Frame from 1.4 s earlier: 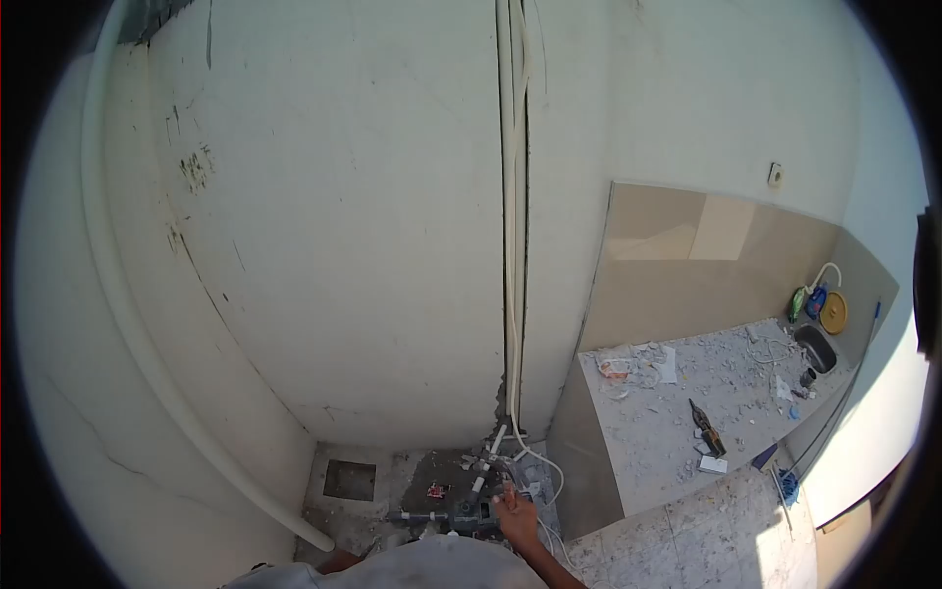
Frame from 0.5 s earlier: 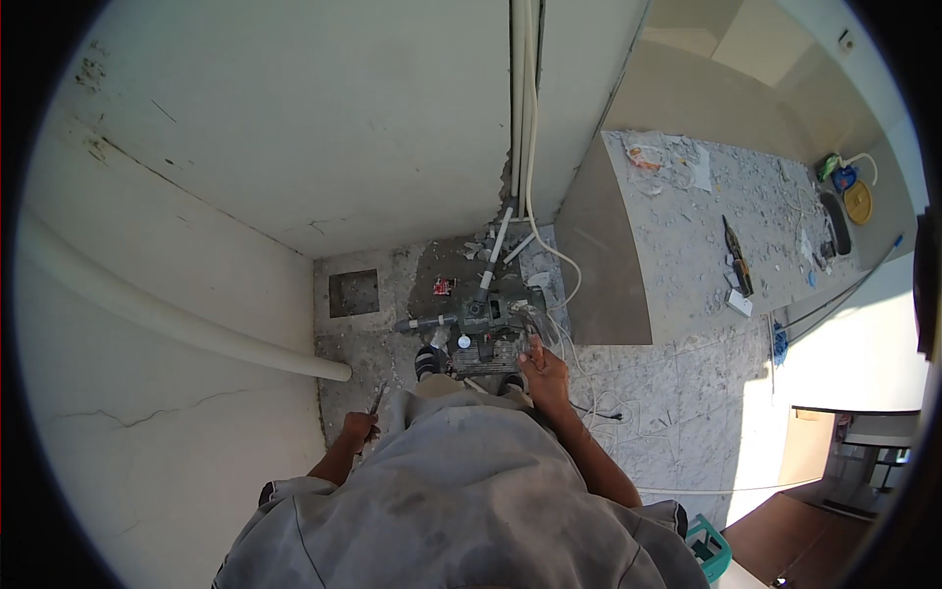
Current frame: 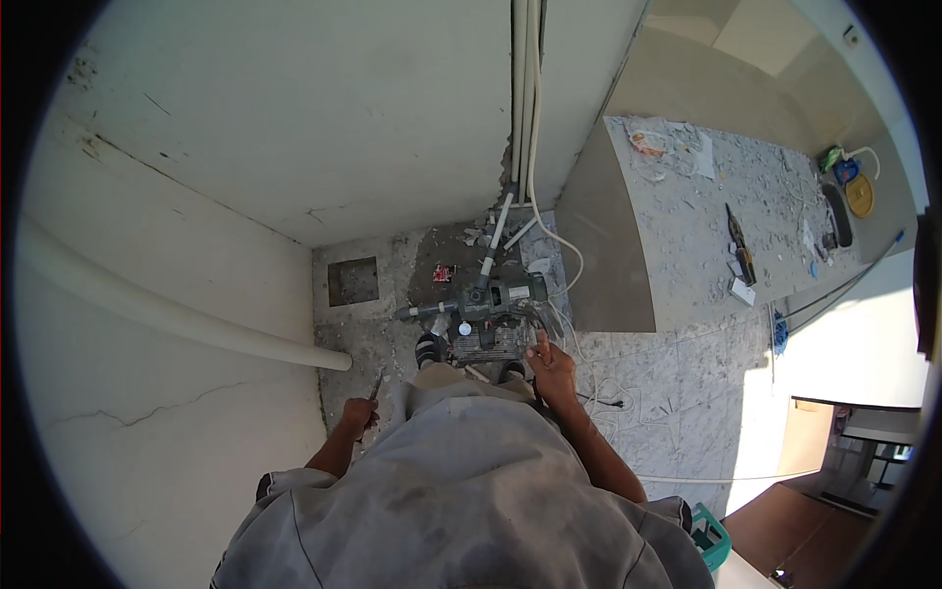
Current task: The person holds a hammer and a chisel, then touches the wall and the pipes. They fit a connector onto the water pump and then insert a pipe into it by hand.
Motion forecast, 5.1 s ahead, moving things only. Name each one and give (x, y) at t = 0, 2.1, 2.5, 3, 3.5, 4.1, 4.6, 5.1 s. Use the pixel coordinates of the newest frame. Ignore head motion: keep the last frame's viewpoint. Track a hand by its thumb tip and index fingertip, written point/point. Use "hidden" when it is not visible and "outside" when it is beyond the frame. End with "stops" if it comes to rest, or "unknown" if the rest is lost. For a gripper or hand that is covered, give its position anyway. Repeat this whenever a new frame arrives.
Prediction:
claw hammer with wooden handle: (540, 337) hidden (557, 334) (580, 417) (570, 409) (574, 421) (569, 409) (569, 411)
metal chisel: (375, 387) hidden (385, 377) (377, 381) stops
left hand: (376, 402)/(376, 411) (394, 346)/(392, 352) (388, 395)/(384, 401) (376, 396)/(375, 403) (375, 382)/(373, 393) (376, 380)/(374, 390) (380, 386)/(373, 393) (376, 393)/(371, 399)
right hand: (530, 353)/(535, 355) (523, 317)/(531, 310) (550, 350)/(556, 352) (569, 428)/(577, 418) (561, 425)/(569, 406) (563, 435)/(572, 419) (558, 425)/(570, 404) (558, 426)/(567, 405)

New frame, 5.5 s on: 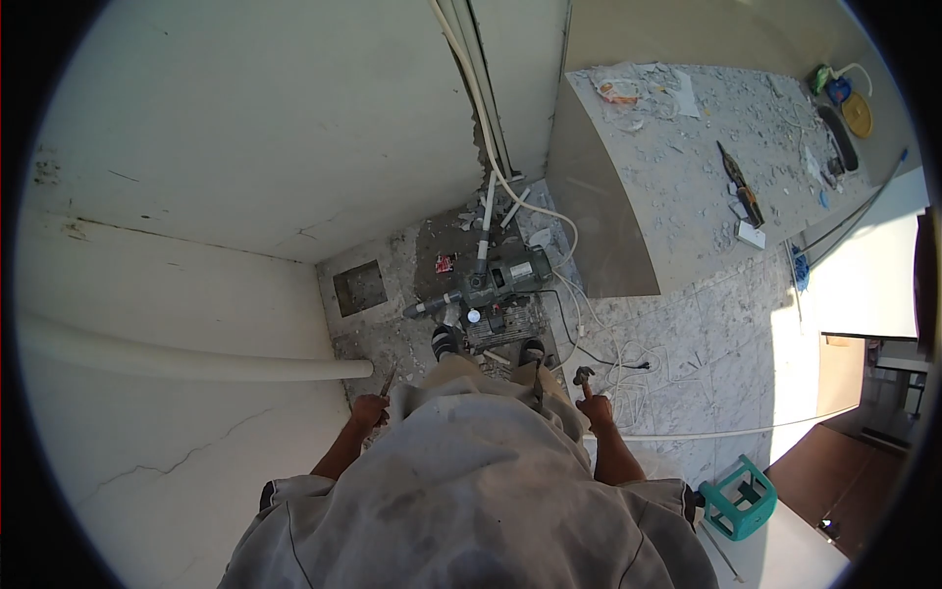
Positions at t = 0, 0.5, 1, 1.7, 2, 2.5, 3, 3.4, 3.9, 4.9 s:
claw hammer with wooden handle: (584, 384) (589, 384) (584, 383) (583, 381) (586, 379) (585, 374) (583, 370) (582, 373) (580, 389) (578, 408)
metal chisel: (387, 383) (385, 381) (387, 380) (387, 383) (388, 385) (385, 391) (388, 398) (388, 393) (387, 389) (392, 364)
left hand: (390, 401)/(386, 408) (388, 396)/(387, 404) (390, 397)/(387, 405) (391, 400)/(387, 409) (391, 400)/(389, 411) (388, 404)/(388, 416) (392, 413)/(392, 425) (390, 408)/(391, 420) (387, 404)/(387, 414) (391, 377)/(384, 386)
right hand: (576, 404)/(584, 380) (578, 403)/(588, 380) (575, 404)/(584, 379) (573, 402)/(583, 375) (577, 400)/(585, 375) (579, 395)/(584, 370) (577, 390)/(582, 364) (577, 393)/(580, 368) (570, 409)/(577, 383) (568, 424)/(577, 404)

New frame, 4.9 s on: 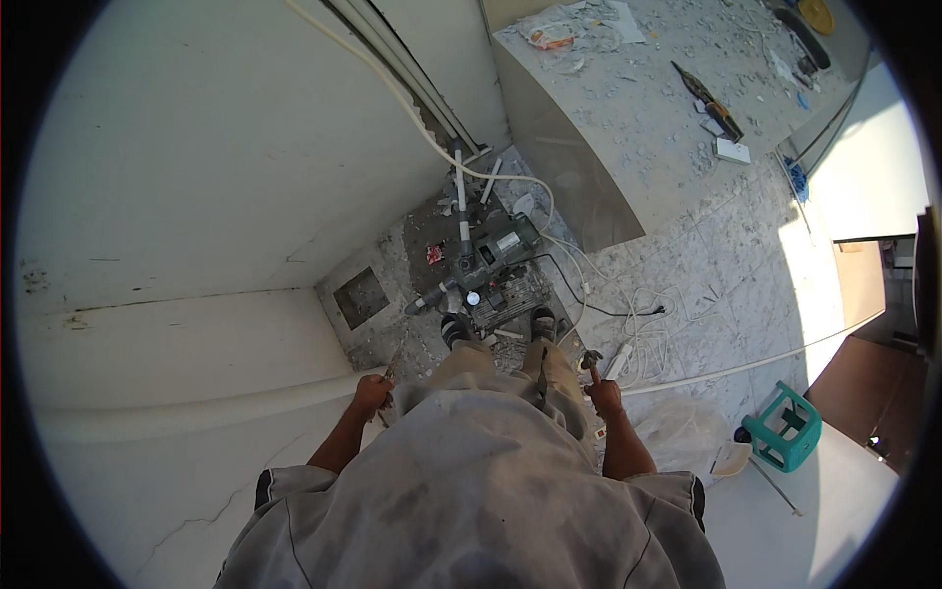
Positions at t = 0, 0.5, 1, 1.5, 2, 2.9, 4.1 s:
claw hammer with wooden handle: (593, 370) (591, 370) (586, 353) (560, 343) (530, 357) (547, 363) (477, 364)
metal chisel: (391, 367) (392, 366) (390, 375) (401, 372) (423, 370) (422, 381) (352, 364)
left hand: (393, 380)/(389, 390) (394, 379)/(390, 390) (395, 387)/(391, 397) (403, 389)/(397, 396) (419, 394)/(415, 395) (410, 405)/(404, 410) (342, 379)/(339, 380)
right hand: (587, 389)/(592, 365) (581, 389)/(590, 368) (577, 372)/(585, 350) (554, 369)/(559, 343) (537, 380)/(524, 355) (545, 385)/(543, 354) (467, 390)/(476, 357)

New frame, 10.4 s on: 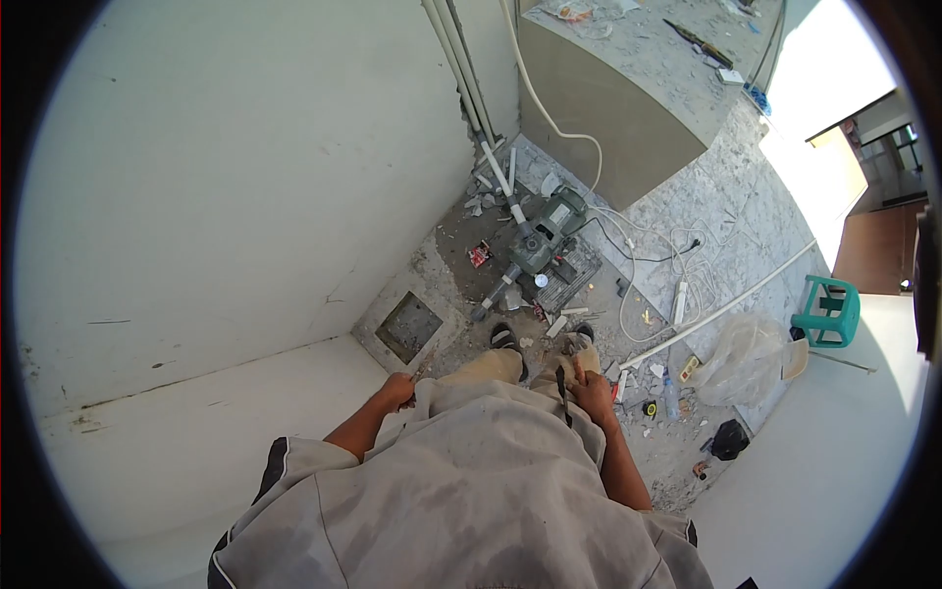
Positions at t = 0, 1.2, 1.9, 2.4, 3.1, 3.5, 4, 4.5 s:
claw hammer with wooden handle: (578, 364) (595, 366) (609, 371) (603, 358) (641, 357) (618, 353) (610, 356) (606, 358)
metal chisel: (417, 374) (429, 362) (491, 346) (546, 330) (624, 395) (603, 384) (609, 374) (613, 363)
left hand: (415, 387)/(416, 394) (422, 380)/(417, 388) (436, 365)/(431, 368) (524, 351)/(515, 360) (544, 374)/(541, 354) (520, 380)/(517, 356) (519, 374)/(516, 349) (524, 372)/(512, 350)
right hand: (569, 387)/(582, 384) (582, 384)/(602, 372) (598, 380)/(618, 369) (592, 356)/(578, 364) (624, 361)/(626, 364) (603, 360)/(618, 349) (598, 372)/(608, 364) (591, 389)/(609, 377)

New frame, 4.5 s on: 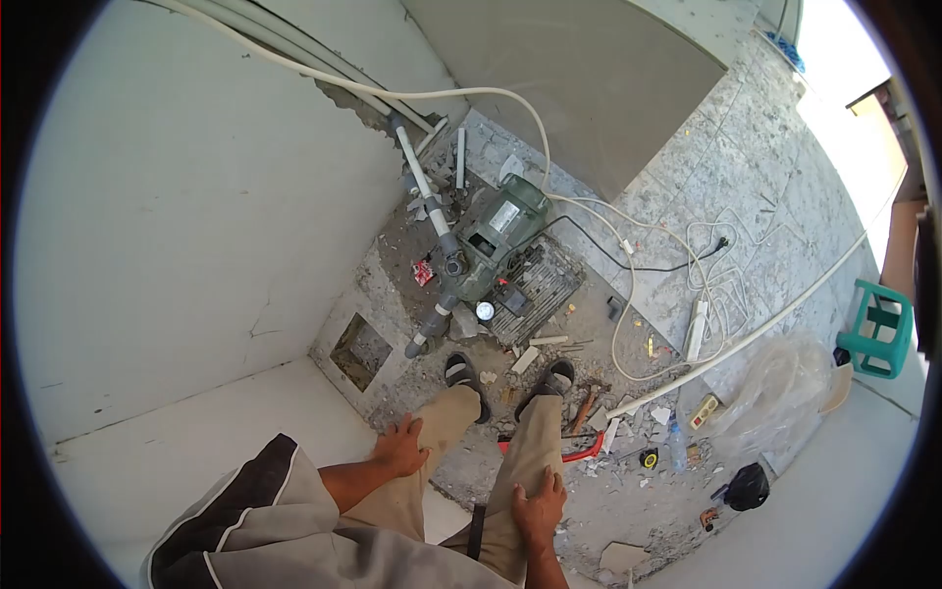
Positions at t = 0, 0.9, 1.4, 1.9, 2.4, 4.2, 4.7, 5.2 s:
left hand: (427, 452)/(417, 420) (380, 458)/(379, 437) (357, 490)/(351, 480) (342, 487)/(340, 478) (330, 473)/(333, 465) unknown
right hand: (517, 489)/(552, 470) (542, 508)/(566, 495) (501, 526)/(518, 509) (480, 520)/(493, 501) (459, 503)/(473, 483) unknown

